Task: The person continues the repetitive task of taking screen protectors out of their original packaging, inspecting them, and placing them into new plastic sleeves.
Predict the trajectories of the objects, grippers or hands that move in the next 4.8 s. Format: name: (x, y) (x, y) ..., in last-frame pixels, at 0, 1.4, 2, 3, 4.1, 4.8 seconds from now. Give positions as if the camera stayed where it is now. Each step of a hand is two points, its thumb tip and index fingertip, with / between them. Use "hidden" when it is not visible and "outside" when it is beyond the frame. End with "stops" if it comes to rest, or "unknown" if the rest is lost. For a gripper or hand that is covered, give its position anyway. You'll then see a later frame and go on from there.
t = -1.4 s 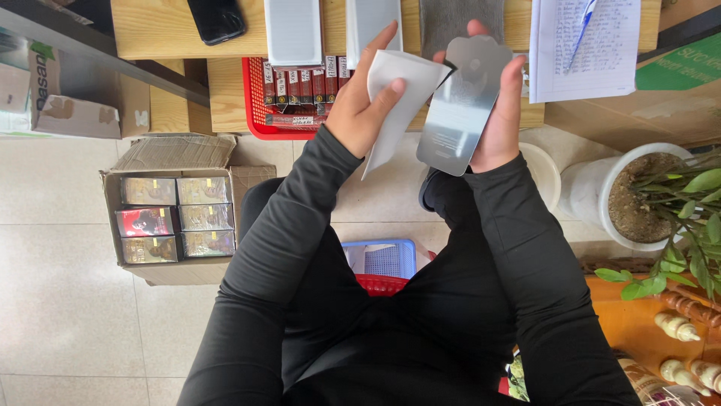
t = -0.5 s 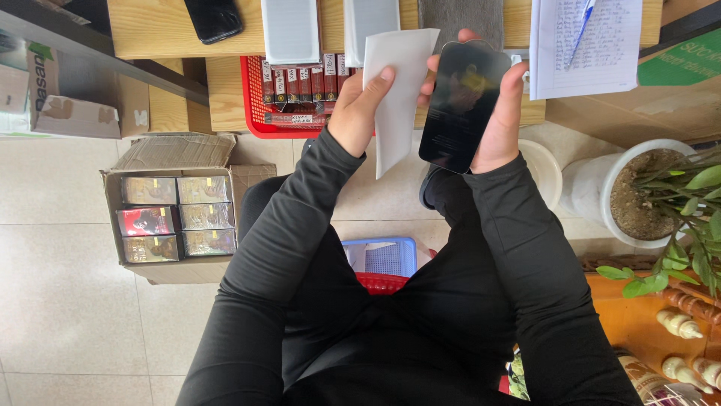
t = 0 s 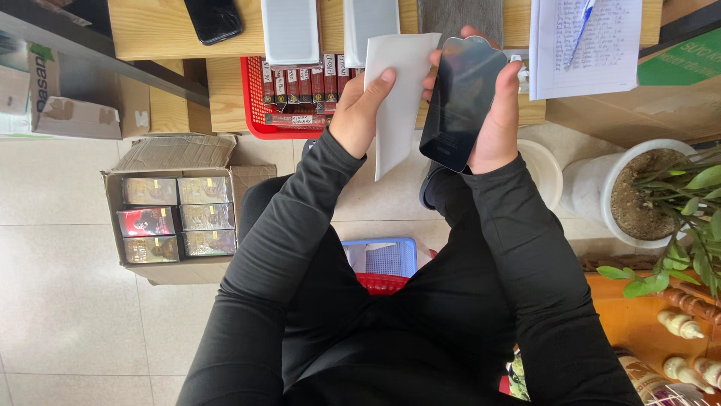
black glass screen protector with eagle print: (462, 104) (464, 108) (462, 114) (509, 56) (417, 97) (413, 115)
translucent white sleeve: (398, 98) (367, 72) (374, 71) (390, 67) (414, 104) (413, 113)
left hand: (390, 76)/(411, 76) (353, 51)/(371, 54) (374, 64)/(371, 52) (376, 76)/(384, 66) (413, 96)/(415, 90) (417, 93)/(417, 88)
right hand: (518, 69)/(465, 39) (532, 71)/(459, 50) (527, 75)/(454, 55) (602, 38)/(568, 7) (464, 70)/(451, 41) (451, 78)/(434, 64)

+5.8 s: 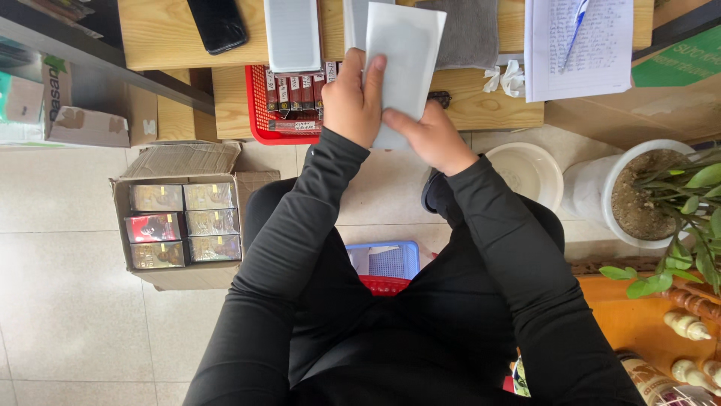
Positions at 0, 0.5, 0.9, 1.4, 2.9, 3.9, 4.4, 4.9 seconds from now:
black glass screen protector with eagle print: (401, 79) (425, 105) (428, 140) (393, 108) (293, 0) (293, 15) stops
translucent white sleeve: (401, 77) (425, 103) (428, 140) (393, 108) (294, 0) (293, 13) stops
black glass screen protector with eagle print: (373, 28) (373, 28) (373, 28) (373, 28) (373, 28) (378, 36) (415, 70) (368, 124)
translucent white sleeve: (355, 23) (355, 23) (355, 23) (355, 23) (355, 23) (381, 34) (433, 79) (363, 135)
left hand: (379, 67)/(367, 84) (415, 99)/(395, 105) (435, 134)/(418, 119) (386, 102)/(383, 93) (329, 44)/(283, 10) (383, 78)/(391, 94) (376, 90)/(381, 74) (352, 94)/(411, 97)
right hand: (386, 120)/(377, 108) (472, 47)/(469, 83) (439, 69)/(454, 102) (452, 63)/(482, 98) (399, 123)/(405, 122) (400, 122)/(406, 107) (413, 123)/(408, 124) (375, 168)/(377, 166)

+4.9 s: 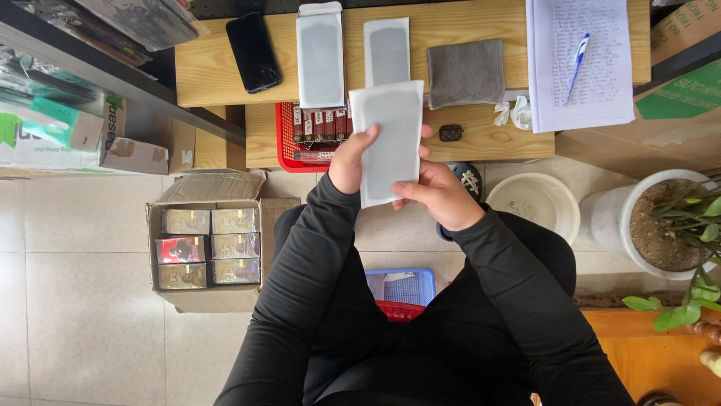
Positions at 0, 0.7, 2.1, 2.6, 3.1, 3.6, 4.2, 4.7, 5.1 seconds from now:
black glass screen protector with eagle print: (390, 144) (384, 122) (492, 129) (489, 123) (440, 164) (430, 174) (423, 164) (418, 165) (392, 140)
translucent white sleeve: (390, 143) (384, 137) (463, 211) (452, 199) (436, 183) (428, 180) (420, 170) (413, 170) (388, 145)
left hand: (375, 124)/(425, 127) (365, 117)/(419, 123) (445, 201)/(495, 229) (428, 170)/(489, 191) (409, 153)/(468, 171) (406, 152)/(453, 157) (394, 141)/(443, 142) (391, 145)/(435, 149) (359, 120)/(406, 116)
right hand: (393, 190)/(394, 188) (396, 184)/(395, 178) (544, 102)/(508, 74) (550, 90)/(516, 66) (482, 122)/(452, 104) (464, 135)/(436, 122) (455, 157)/(444, 105) (443, 167)/(435, 111) (393, 220)/(368, 177)

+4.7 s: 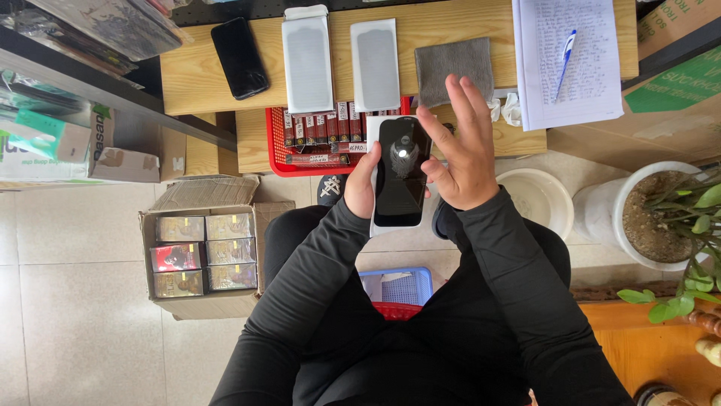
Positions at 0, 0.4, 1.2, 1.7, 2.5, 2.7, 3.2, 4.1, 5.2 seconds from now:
black glass screen protector with eagle print: (402, 171) (375, 148) (365, 143) (400, 171) (371, 140) (380, 150) (416, 177) (384, 151) (346, 127)
translucent white sleeve: (398, 177) (372, 154) (360, 148) (394, 172) (366, 147) (376, 156) (407, 171) (379, 154) (347, 137)
left hand: (377, 150)/(421, 153) (344, 127)/(391, 121) (332, 114)/(392, 116) (379, 148)/(403, 141) (338, 120)/(388, 116) (348, 126)/(388, 119) (402, 152)/(430, 151) (353, 129)/(391, 118) (302, 115)/(317, 84)
right hand: (428, 172)/(418, 116) (381, 227)/(354, 184) (375, 242)/(345, 213) (421, 180)/(402, 133) (368, 243)/(340, 209) (379, 230)/(349, 194) (431, 179)/(413, 125) (420, 179)/(410, 118) (393, 218)/(370, 173)

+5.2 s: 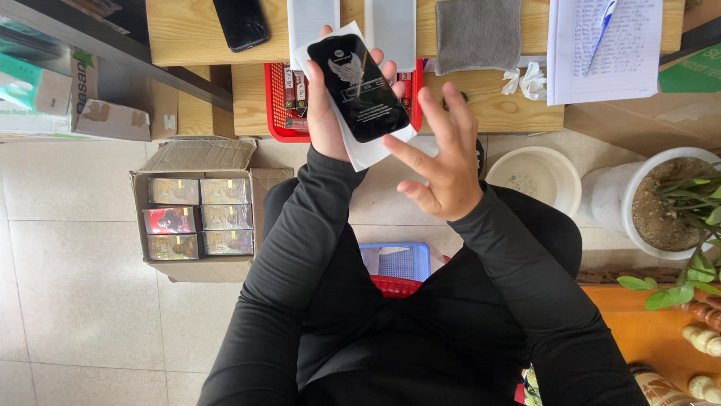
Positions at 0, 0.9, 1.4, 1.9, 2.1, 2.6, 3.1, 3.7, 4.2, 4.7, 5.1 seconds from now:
black glass screen protector with eagle print: (358, 88) (364, 93) (379, 100) (419, 147) (429, 153) (438, 138) (482, 134) (472, 131) stops
translucent white sleeve: (358, 99) (361, 102) (365, 108) (401, 142) (413, 142) (416, 115) (414, 121) stops
left hand: (309, 70)/(327, 34) (317, 71)/(335, 38) (350, 72)/(361, 39) (420, 129)/(435, 83) (444, 156)/(443, 91) (434, 138)/(422, 69) (435, 125)/(432, 77) (430, 121)/(428, 88) (426, 115)/(425, 92) stops
right hand: (407, 195)/(384, 143) (404, 205)/(382, 153) (400, 217)/(373, 168) (448, 170)/(417, 123) (463, 147)/(437, 103) (461, 115)/(461, 64) (532, 106)/(485, 53) (524, 98)/(477, 57) (516, 101)/(475, 63) (512, 109)/(472, 66) (512, 102)/(468, 66)

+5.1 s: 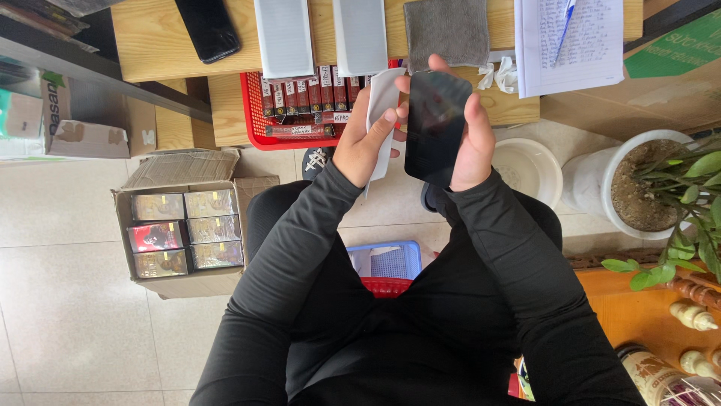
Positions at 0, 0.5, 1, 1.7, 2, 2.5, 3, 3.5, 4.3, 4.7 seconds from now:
black glass screen protector with eagle print: (436, 127) (435, 125) (441, 128) (482, 74) (469, 81) (405, 106) (398, 129) (376, 130) (346, 114) (398, 111)
translucent white sleeve: (383, 124) (385, 123) (374, 116) (380, 105) (383, 107) (394, 116) (398, 128) (376, 127) (346, 112) (398, 109)
left hand: (392, 115)/(391, 90) (393, 115)/(398, 94) (375, 106)/(379, 97) (375, 115)/(373, 120) (368, 117)/(374, 117) (397, 121)/(391, 128) (407, 126)/(402, 123) (381, 103)/(377, 94) (259, 65)/(290, 67) (368, 102)/(373, 115)
right hand: (475, 99)/(432, 65) (476, 88)/(435, 61) (487, 96)/(443, 62) (560, 61)/(557, 23) (530, 64)/(528, 29) (414, 115)/(433, 66) (407, 120)/(416, 97) (389, 142)/(404, 79) (369, 164)/(360, 166) (375, 137)/(370, 147)

